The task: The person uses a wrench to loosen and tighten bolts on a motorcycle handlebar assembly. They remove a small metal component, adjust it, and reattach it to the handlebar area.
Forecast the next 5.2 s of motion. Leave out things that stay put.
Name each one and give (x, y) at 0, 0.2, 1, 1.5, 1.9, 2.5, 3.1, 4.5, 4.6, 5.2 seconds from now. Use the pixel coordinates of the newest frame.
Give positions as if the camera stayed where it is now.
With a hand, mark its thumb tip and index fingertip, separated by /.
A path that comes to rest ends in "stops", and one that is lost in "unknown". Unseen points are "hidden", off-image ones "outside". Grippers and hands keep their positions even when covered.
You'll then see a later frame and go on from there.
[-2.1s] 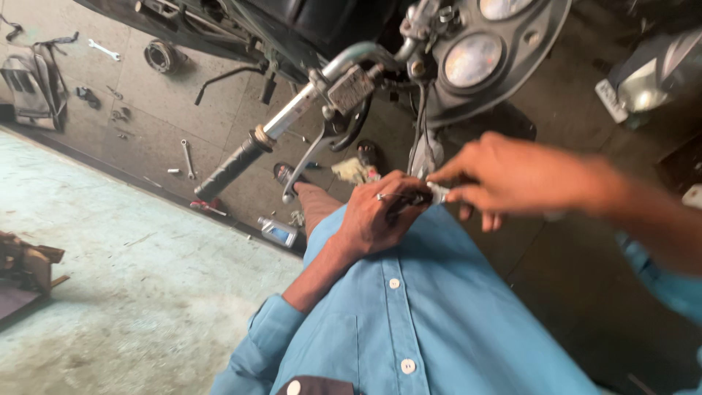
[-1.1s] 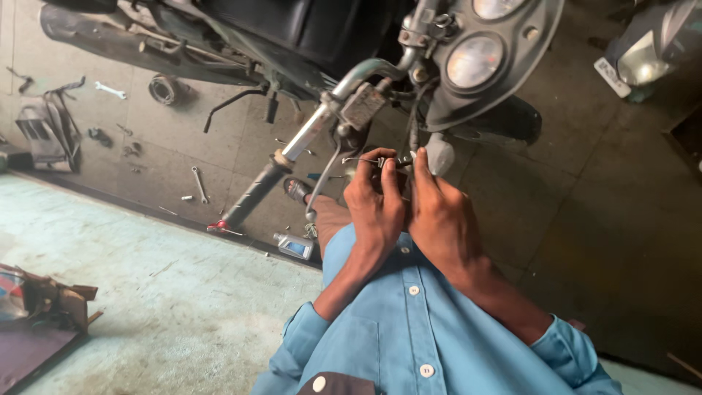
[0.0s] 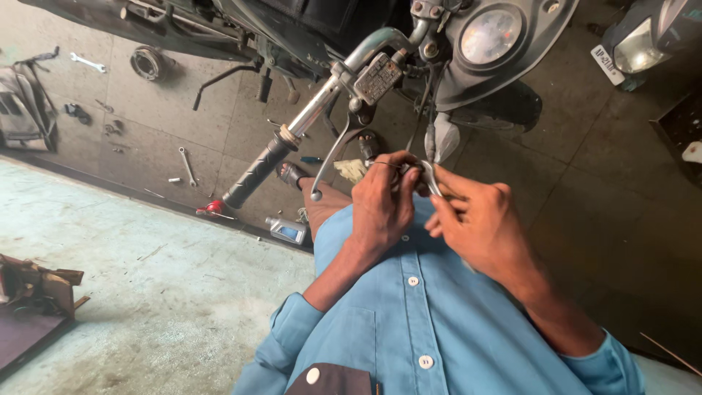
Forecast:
silver open-ended wrench: (450, 214) (468, 215) (484, 191) (473, 199) (482, 174) (479, 186) (450, 219) (554, 148) (490, 179) (430, 169)
left hand: (414, 164)/(410, 152) (409, 165)/(410, 155) (421, 182)/(423, 169) (420, 179)/(421, 168) (427, 180)/(423, 151) (416, 175)/(415, 159) (416, 170)/(411, 156) (406, 176)/(416, 163) (404, 174)/(411, 160) (401, 170)/(398, 156)
right hand: (433, 193)/(428, 161) (449, 190)/(442, 159) (447, 178)/(430, 174) (438, 183)/(426, 184) (430, 166)/(426, 158) (474, 162)/(446, 160) (439, 201)/(443, 198) (542, 128)/(496, 143) (439, 175)/(441, 157) (416, 160)/(414, 159)

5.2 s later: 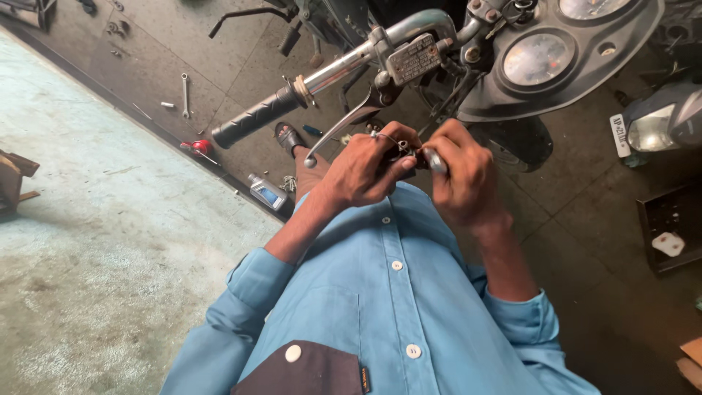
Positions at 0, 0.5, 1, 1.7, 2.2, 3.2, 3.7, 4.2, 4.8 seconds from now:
silver open-ended wrench: (437, 165) (443, 163) (457, 156) (458, 149) (465, 148) (442, 138) (427, 129) stops
black throttle housing with cable: (399, 155) (396, 148) (393, 146) (396, 148) (397, 147) (397, 148) (381, 145) stops
left hand: (409, 155)/(410, 141) (406, 149)/(400, 145) (400, 144)/(404, 130) (406, 147)/(409, 134) (408, 147)/(407, 135) (406, 149)/(402, 136) (394, 144)/(390, 135) (389, 146)/(391, 134) (385, 131)/(388, 130)
right hand: (426, 151)/(424, 149) (412, 155)/(420, 144) (407, 159)/(416, 144) (420, 153)/(415, 145) (415, 156)/(420, 145) (415, 168)/(409, 146) (400, 154)/(403, 141) (399, 153)/(393, 151) (403, 140)/(402, 130)

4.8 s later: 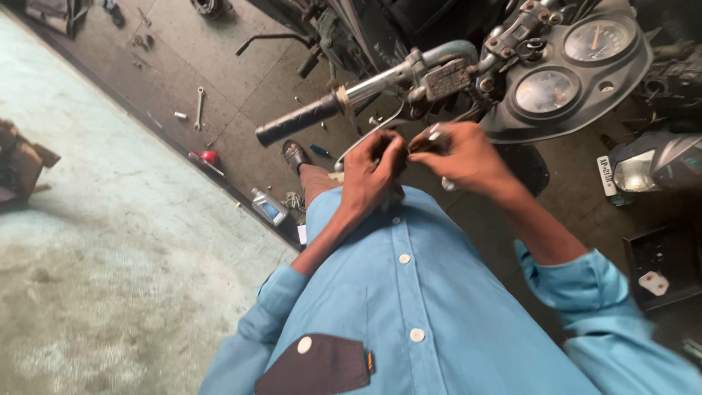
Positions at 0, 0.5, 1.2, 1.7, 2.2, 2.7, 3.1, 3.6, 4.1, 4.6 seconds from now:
silver open-ended wrench: (437, 139) (453, 115) (451, 119) (452, 120) (453, 125) (476, 203) (525, 172) (542, 186) (527, 139) (488, 197)
black throttle housing with cable: (389, 156) (392, 164) (392, 165) (393, 165) (393, 163) (396, 149) (414, 164) (433, 175) (430, 178) (427, 167)
left hand: (398, 142)/(400, 142) (404, 157)/(407, 152) (404, 155)/(407, 149) (409, 156)/(409, 153) (412, 154)/(409, 148) (411, 126)/(413, 125) (436, 167)/(436, 144) (452, 183)/(459, 167) (451, 184)/(453, 169) (449, 166)/(446, 158)
right hand: (414, 151)/(414, 142) (482, 75)/(453, 73) (475, 67)/(456, 63) (475, 77)/(457, 72) (476, 94)/(460, 87) (466, 212)/(446, 173) (582, 161)/(518, 165) (572, 160)/(506, 183) (525, 106)/(490, 150) (479, 153)/(467, 174)

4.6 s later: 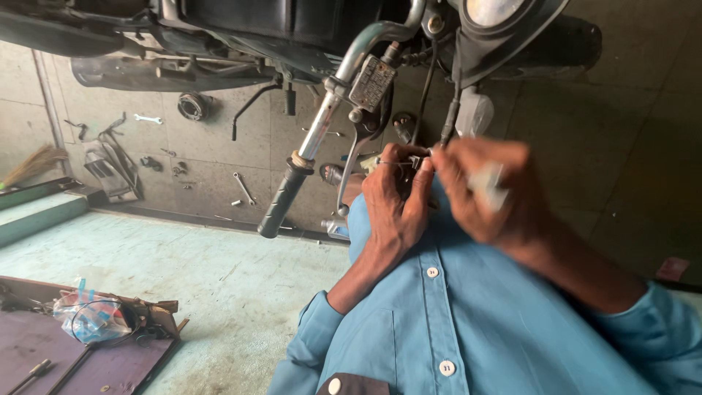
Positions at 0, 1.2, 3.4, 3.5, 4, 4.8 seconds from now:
silver open-ended wrench: (477, 181) (431, 118) (401, 133) (408, 131) (403, 144) (395, 137)
black throttle housing with cable: (408, 176) (400, 150) (385, 156) (388, 151) (380, 164) (397, 155)
left hand: (427, 162)/(422, 154) (414, 153)/(404, 138) (390, 159)/(369, 155) (394, 155)/(371, 157) (398, 165)/(355, 155) (410, 158)/(376, 143)
right hand: (438, 150)/(446, 165) (427, 142)/(439, 130) (388, 155)/(383, 155) (391, 149)/(385, 150) (401, 141)/(382, 151) (403, 144)/(392, 153)

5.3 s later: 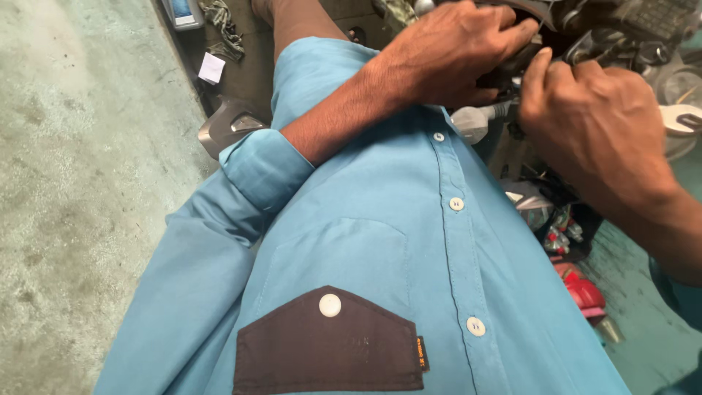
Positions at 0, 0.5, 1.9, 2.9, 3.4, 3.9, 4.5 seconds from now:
silver open-ended wrench: (631, 113) (679, 85) (595, 66) (569, 121) (535, 162) (542, 143) (527, 137)
black throttle housing with cable: (511, 64) (497, 70) (503, 90) (483, 106) (464, 116) (459, 114) (456, 114)
left hand: (495, 89)/(527, 26) (482, 99)/(532, 24) (491, 95)/(562, 54) (471, 115)/(531, 89) (445, 123)/(509, 95) (442, 123)/(501, 98) (436, 121)/(500, 99)
right hand: (554, 84)/(548, 47) outside (639, 36)/(651, 24) (570, 103)/(546, 103) (535, 137)/(515, 133) (537, 128)/(537, 129) (519, 126)/(512, 128)

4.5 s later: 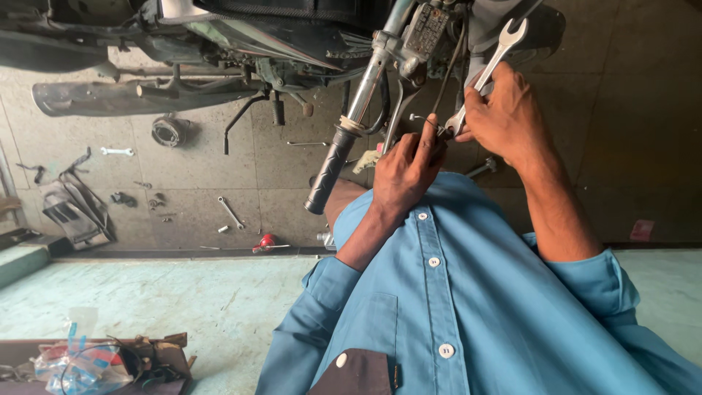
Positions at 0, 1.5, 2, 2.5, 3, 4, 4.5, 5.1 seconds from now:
silver open-ended wrench: (484, 78) (470, 141) (471, 146) (468, 158) (505, 148) (492, 125) (512, 125) (543, 96)
black throttle housing with cable: (435, 143) (436, 113) (414, 112) (432, 107) (453, 133) (450, 133) (455, 152) (444, 112)
left hand: (440, 152)/(433, 113) (454, 118)/(434, 99) (426, 122)/(425, 109) (442, 113)/(440, 97) (448, 151)/(457, 119) (461, 131)/(445, 117) (460, 153)/(449, 140) (451, 100)/(447, 107)
right hand: (467, 89)/(472, 88) (453, 159)/(460, 123) (481, 158)/(460, 130) (472, 163)/(464, 145) (509, 153)/(481, 134) (502, 142)/(485, 107) (517, 125)/(495, 133) (503, 123)/(502, 101)

